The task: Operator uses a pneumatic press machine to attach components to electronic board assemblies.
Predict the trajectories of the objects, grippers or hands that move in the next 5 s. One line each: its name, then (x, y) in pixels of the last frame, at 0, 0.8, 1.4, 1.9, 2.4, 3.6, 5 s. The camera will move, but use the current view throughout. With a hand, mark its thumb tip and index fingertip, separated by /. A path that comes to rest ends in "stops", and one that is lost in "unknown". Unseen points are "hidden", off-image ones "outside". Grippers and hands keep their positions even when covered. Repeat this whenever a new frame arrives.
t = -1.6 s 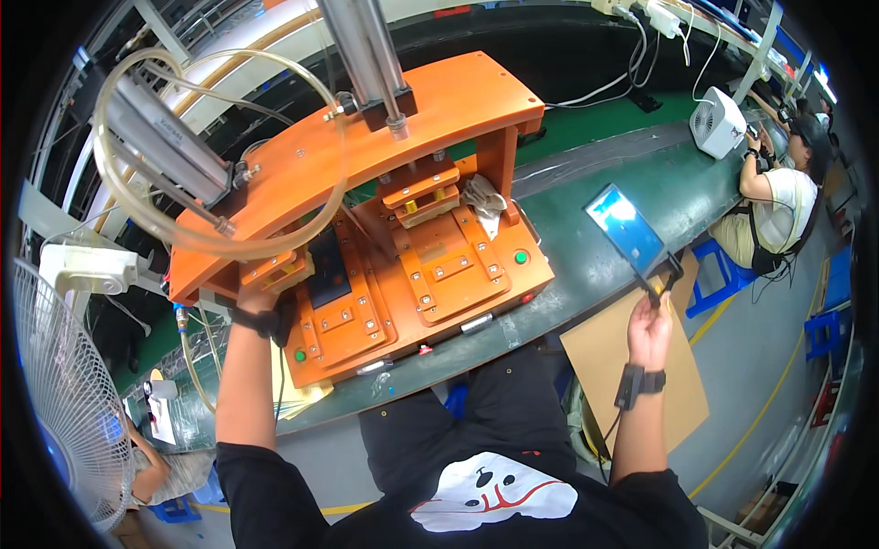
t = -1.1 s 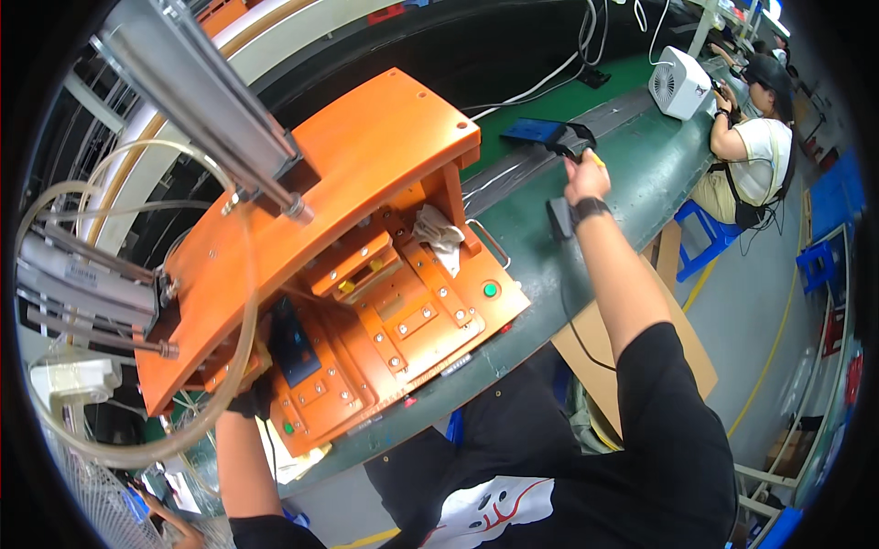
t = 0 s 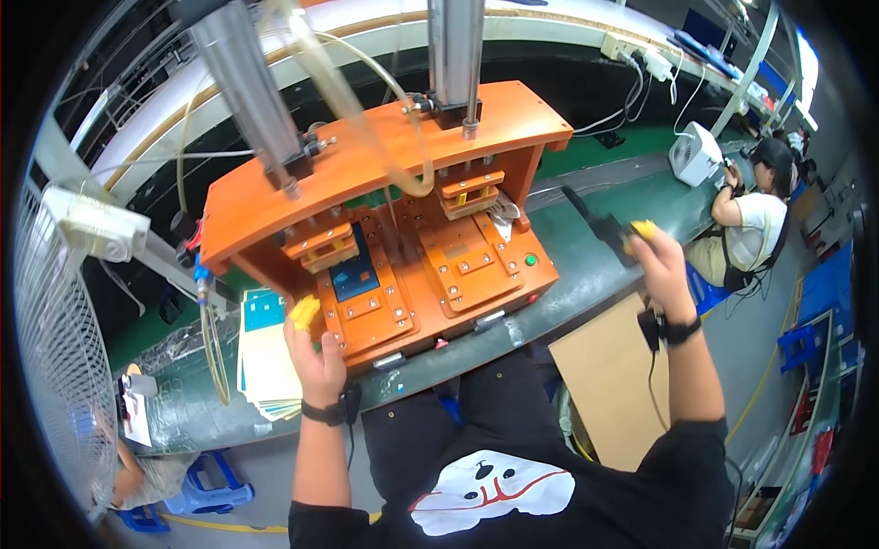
black plastic housing: (602, 226) (514, 371) (339, 286) (338, 284) (350, 301) (350, 301) (359, 282)
blue adhesive film: (264, 312) (264, 312) (264, 312) (264, 312) (266, 352) (365, 416) (408, 432)
yellow backing sheet: (269, 354) (269, 354) (269, 354) (278, 344) (274, 378) (483, 347) hidden
left hand: (327, 331)/(316, 307) (345, 329)/(331, 304) (309, 386)/(292, 370) (311, 391)/(300, 375) (290, 419)/(285, 413) (300, 454)/(300, 440) (373, 429)/(377, 418)
right hand: (633, 240)/(628, 238) (585, 391)/(572, 379) (382, 334)/(360, 323) (372, 346)/(363, 304) (327, 399)/(316, 360) (530, 347)/(520, 345) (389, 342)/(379, 324)

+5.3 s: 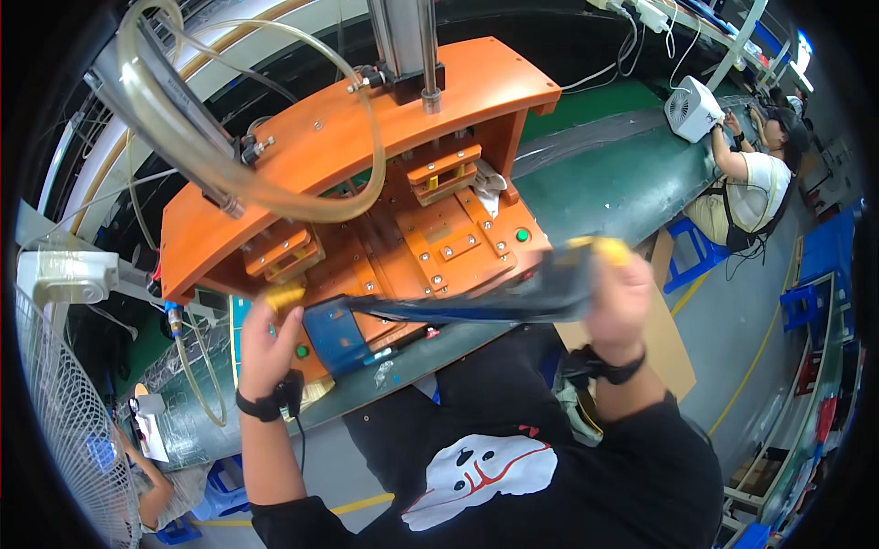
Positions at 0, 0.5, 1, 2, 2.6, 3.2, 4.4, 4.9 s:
black plastic housing: (494, 299) (567, 148) hidden hidden hidden hidden hidden hidden
black plastic housing: hidden hidden hidden (630, 223) (362, 302) (324, 285) (336, 294) (336, 294)
blue adhesive film: (336, 336) (320, 289) (329, 285) (339, 277) (324, 282) hidden hidden hidden
blue adhesive film: (258, 380) (258, 380) (258, 380) (258, 380) (258, 380) (258, 380) (271, 385) (235, 383)
left hand: (299, 313)/(295, 296) (279, 284)/(273, 259) (287, 271)/(278, 245) (313, 262)/(302, 233) (313, 323)/(301, 299) (327, 386)/(303, 370) (300, 398)/(279, 384) (209, 389)/(208, 386)
right hand: (586, 263)/(575, 249) (588, 166)/(581, 166) (497, 149)/(496, 145) (695, 257)/(678, 237) (455, 351)/(435, 349) (362, 348)/(342, 299) (331, 425)/(325, 407) (325, 417)/(314, 403)

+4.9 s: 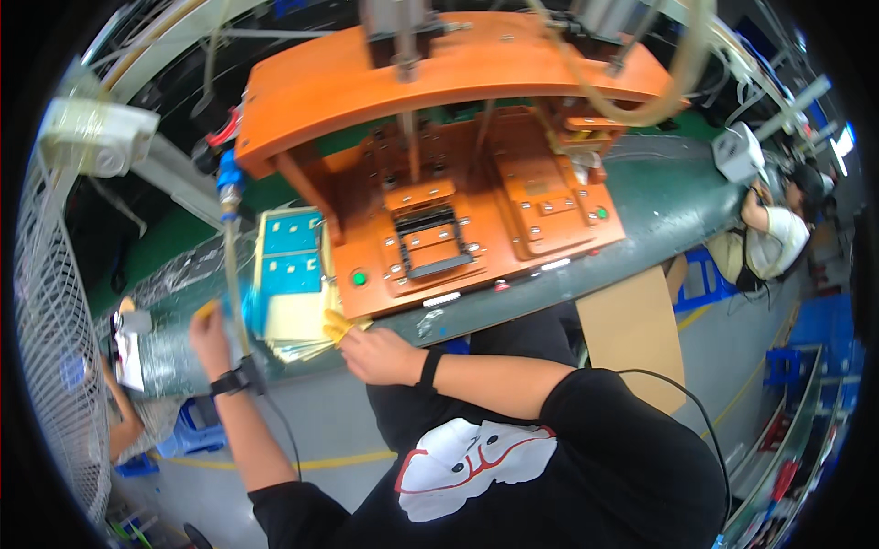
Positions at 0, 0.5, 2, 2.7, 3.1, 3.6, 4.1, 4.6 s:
blue adhesive film: (247, 307) (284, 389) (398, 199) (423, 199) stops
left hand: (216, 310)/(215, 307) (262, 403)/(246, 385) (361, 183)/(354, 160) (424, 291)/(400, 206) (422, 294)/(381, 225) (430, 295)/(389, 233) stops
right hand: (350, 360)/(342, 343) (434, 316)/(436, 271) (593, 149)/(586, 156) (621, 241)/(626, 226) (606, 240)/(621, 221) (613, 240)/(625, 226) (614, 239)/(624, 227) (621, 242)/(632, 230)

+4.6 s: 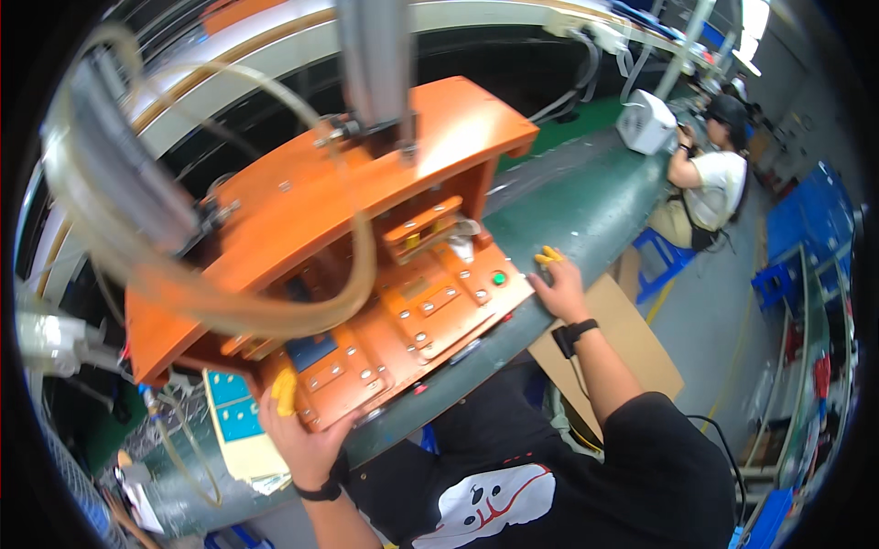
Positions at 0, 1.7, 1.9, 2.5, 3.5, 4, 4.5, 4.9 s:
black plastic housing: hidden (552, 413) (420, 467) (292, 368) (299, 385) (299, 385) (299, 385) (299, 374)
blue adhesive film: (240, 419) (240, 419) (240, 419) (240, 419) (238, 432) (213, 426) (231, 514) (351, 503)
left hand: (355, 421)/(292, 381) (280, 442)/(254, 420) (259, 457)/(245, 447) (279, 436)/(254, 425) (252, 434)/(241, 432) (194, 431)/(195, 430) (219, 531)/(215, 519) (318, 510)/(307, 491)
right hand: (533, 278)/(540, 260) (655, 399)/(597, 377) (547, 500)/(511, 459) (338, 413)/(312, 375) (306, 480)/(286, 447) (318, 486)/(308, 472) (332, 501)/(305, 490) (345, 412)/(332, 392)

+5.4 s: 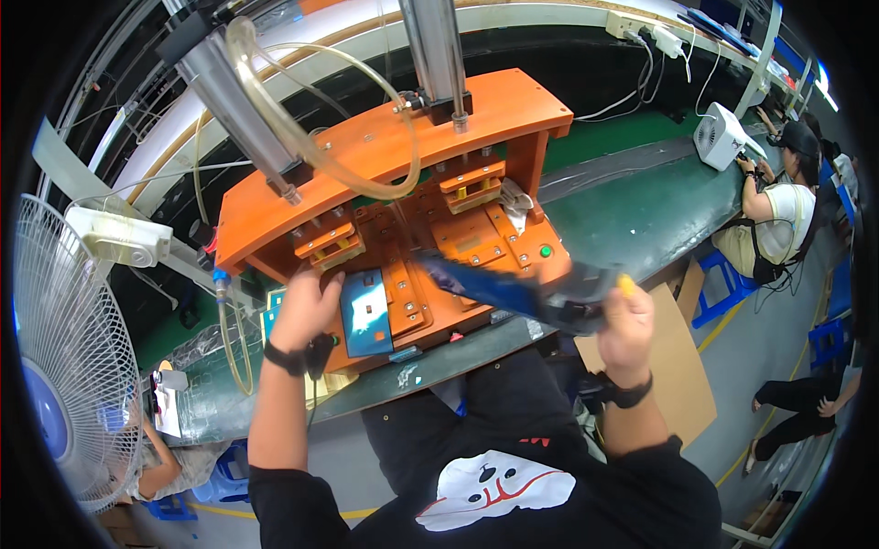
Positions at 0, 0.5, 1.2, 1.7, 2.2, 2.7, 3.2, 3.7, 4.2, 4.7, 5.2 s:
black plastic housing: (522, 292) (639, 199) hidden hidden hidden hidden hidden hidden hidden hidden hidden
black plastic housing: hidden hidden hidden hidden (598, 272) (371, 288) (373, 281) (359, 281) (372, 282) stops
blue adhesive film: (365, 313) (358, 272) (360, 269) (368, 273) (365, 267) hidden hidden hidden hidden hidden hidden
blue adhesive film: (277, 319) (277, 319) (277, 319) (277, 319) (277, 319) (277, 319) (277, 319) (277, 332) (277, 373) (324, 419) (361, 391)
yellow backing sheet: (281, 355) (281, 355) (281, 355) (281, 355) (281, 355) (281, 355) (281, 355) (274, 359) (283, 390) (347, 426) (396, 425)
left hand: (336, 279)/(333, 263) (322, 256)/(319, 238) (329, 248)/(326, 218) (344, 254)/(332, 222) (339, 316)/(332, 295) (333, 365)/(325, 350) (334, 385)/(314, 370) (295, 385)/(294, 381) (321, 425)/(314, 419) (401, 443)/(396, 435) (358, 418)/(356, 407)
right hand: (609, 292)/(591, 283) (669, 239)/(660, 234) (514, 160)/(516, 146) (551, 168)/(550, 164) (652, 302)/(642, 286) (402, 335)/(396, 326) (393, 338)/(377, 297) (380, 347)/(352, 305) (352, 419)/(337, 380) (368, 416)/(368, 414) (390, 418)/(398, 413)

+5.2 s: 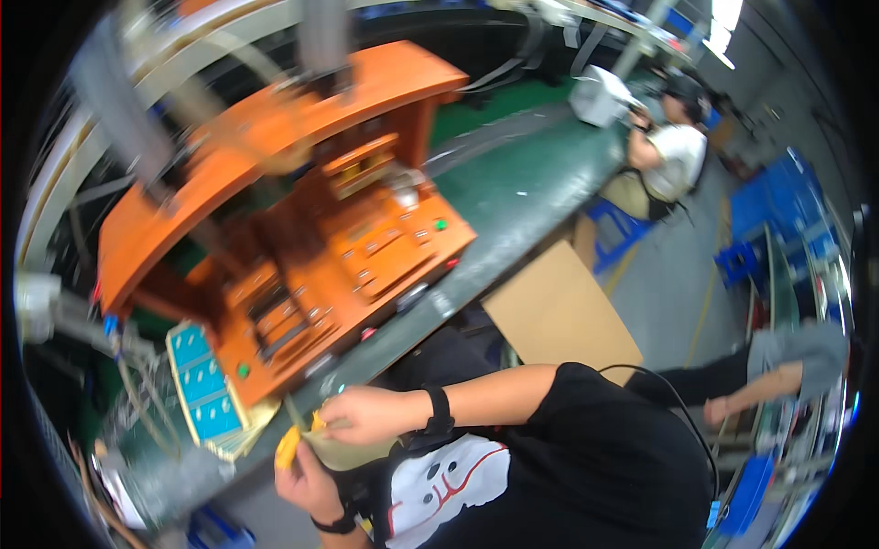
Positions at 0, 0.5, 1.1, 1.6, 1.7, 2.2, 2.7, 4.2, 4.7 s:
black plastic housing: (272, 310) (272, 310) (272, 310) (272, 310) (272, 310) (272, 310) (272, 310) (271, 275) (545, 189)
blue adhesive film: (295, 414) (374, 405) (382, 402) (374, 404) (377, 402) (394, 394) (415, 382) (327, 422) (269, 321)
yellow backing sheet: (346, 442) (523, 311) (526, 396) (529, 398) (531, 401) (523, 385) (526, 397) hidden hidden
left hand: (300, 444)/(293, 433) (305, 427)/(307, 412) (325, 414)/(327, 404) (321, 417)/(321, 409) (325, 415)/(324, 405) (341, 408)/(340, 399) (365, 395)/(362, 387) (284, 417)/(283, 401) (228, 294)/(231, 286)
right hand: (333, 435)/(338, 427) (535, 320)/(526, 321) (534, 412)/(525, 412) (541, 420)/(534, 423) (536, 416)/(530, 418) (528, 398)/(519, 395) (550, 406)/(546, 413) (306, 336)/(302, 325) (602, 225)/(591, 219)

